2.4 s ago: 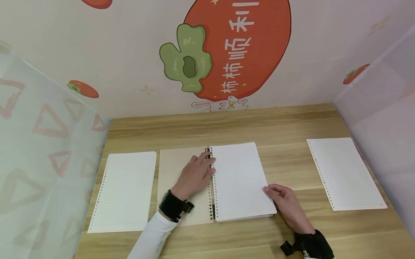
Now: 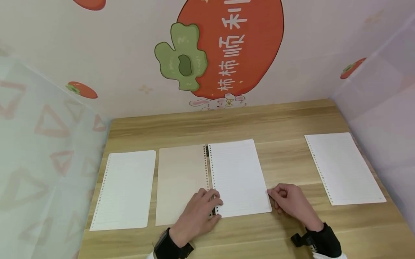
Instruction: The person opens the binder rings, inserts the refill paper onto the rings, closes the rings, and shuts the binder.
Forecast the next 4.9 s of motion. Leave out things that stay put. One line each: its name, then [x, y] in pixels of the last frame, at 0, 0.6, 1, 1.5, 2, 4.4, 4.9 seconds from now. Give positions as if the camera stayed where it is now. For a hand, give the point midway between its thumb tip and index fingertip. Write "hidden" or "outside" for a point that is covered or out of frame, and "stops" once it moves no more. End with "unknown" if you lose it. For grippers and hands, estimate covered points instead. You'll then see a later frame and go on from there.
white punched refill sheet: [343, 168] [343, 168] [343, 168] [343, 168] [343, 169] [322, 169] [295, 167]
left hand: [218, 213] [233, 197] [267, 190] [303, 186] [319, 184] [290, 150] [267, 147]
right hand: [267, 197] [296, 169] [331, 160] [353, 165] [354, 164] unknown

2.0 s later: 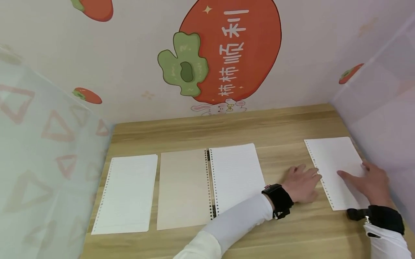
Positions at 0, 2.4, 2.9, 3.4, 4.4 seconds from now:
white punched refill sheet: [343, 173] [322, 172] [295, 170] [269, 170] [240, 177]
left hand: [319, 187] [290, 154] [267, 151] [241, 155] [206, 162]

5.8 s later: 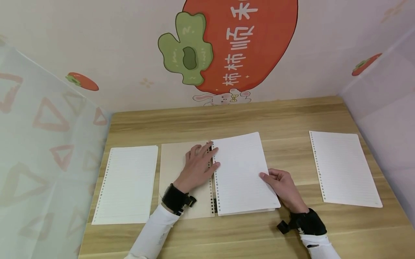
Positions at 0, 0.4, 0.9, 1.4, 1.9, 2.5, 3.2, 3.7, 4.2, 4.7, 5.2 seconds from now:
left hand: [215, 157] [215, 158] [214, 157] [218, 184] [220, 207] [219, 209] [228, 200] [254, 178] [276, 170] [304, 175] [315, 180]
right hand: [258, 175] [258, 176] [265, 188] [266, 188] [266, 188] [268, 192] [314, 169] [350, 166] [351, 166] [347, 165] [350, 163]

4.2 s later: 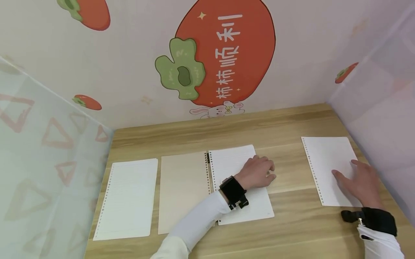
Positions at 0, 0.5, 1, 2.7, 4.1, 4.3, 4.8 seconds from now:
white punched refill sheet: [337, 171] [333, 172] [333, 171] [321, 171] [263, 177] [255, 177] [241, 180]
left hand: [272, 175] [300, 178] [310, 183] [288, 158] [233, 161] [223, 163] [205, 168]
right hand: [344, 168] [340, 167] [343, 164] [341, 176] [282, 176] [274, 175] [260, 177]

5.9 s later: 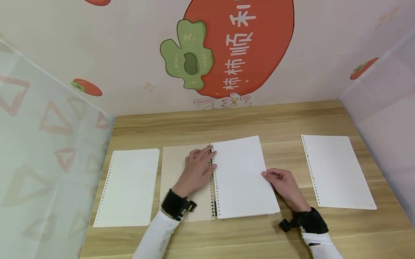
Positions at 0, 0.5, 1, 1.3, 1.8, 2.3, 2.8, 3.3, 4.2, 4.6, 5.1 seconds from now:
left hand: [213, 160] [213, 159] [214, 160] [215, 160] [215, 162] [220, 198] [219, 210] [220, 211] [235, 187] [254, 176] [275, 173]
right hand: [260, 173] [260, 173] [261, 174] [262, 186] [264, 199] [266, 198] [266, 198] [268, 199] [305, 180] [331, 171] [350, 169]

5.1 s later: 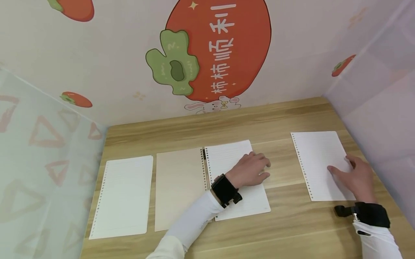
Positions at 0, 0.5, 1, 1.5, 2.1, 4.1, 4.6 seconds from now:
white punched refill sheet: [326, 165] [325, 165] [323, 166] [322, 164] [321, 165] [309, 167] [284, 162]
left hand: [267, 172] [289, 172] [300, 177] [297, 176] [298, 175] [276, 156] [259, 151]

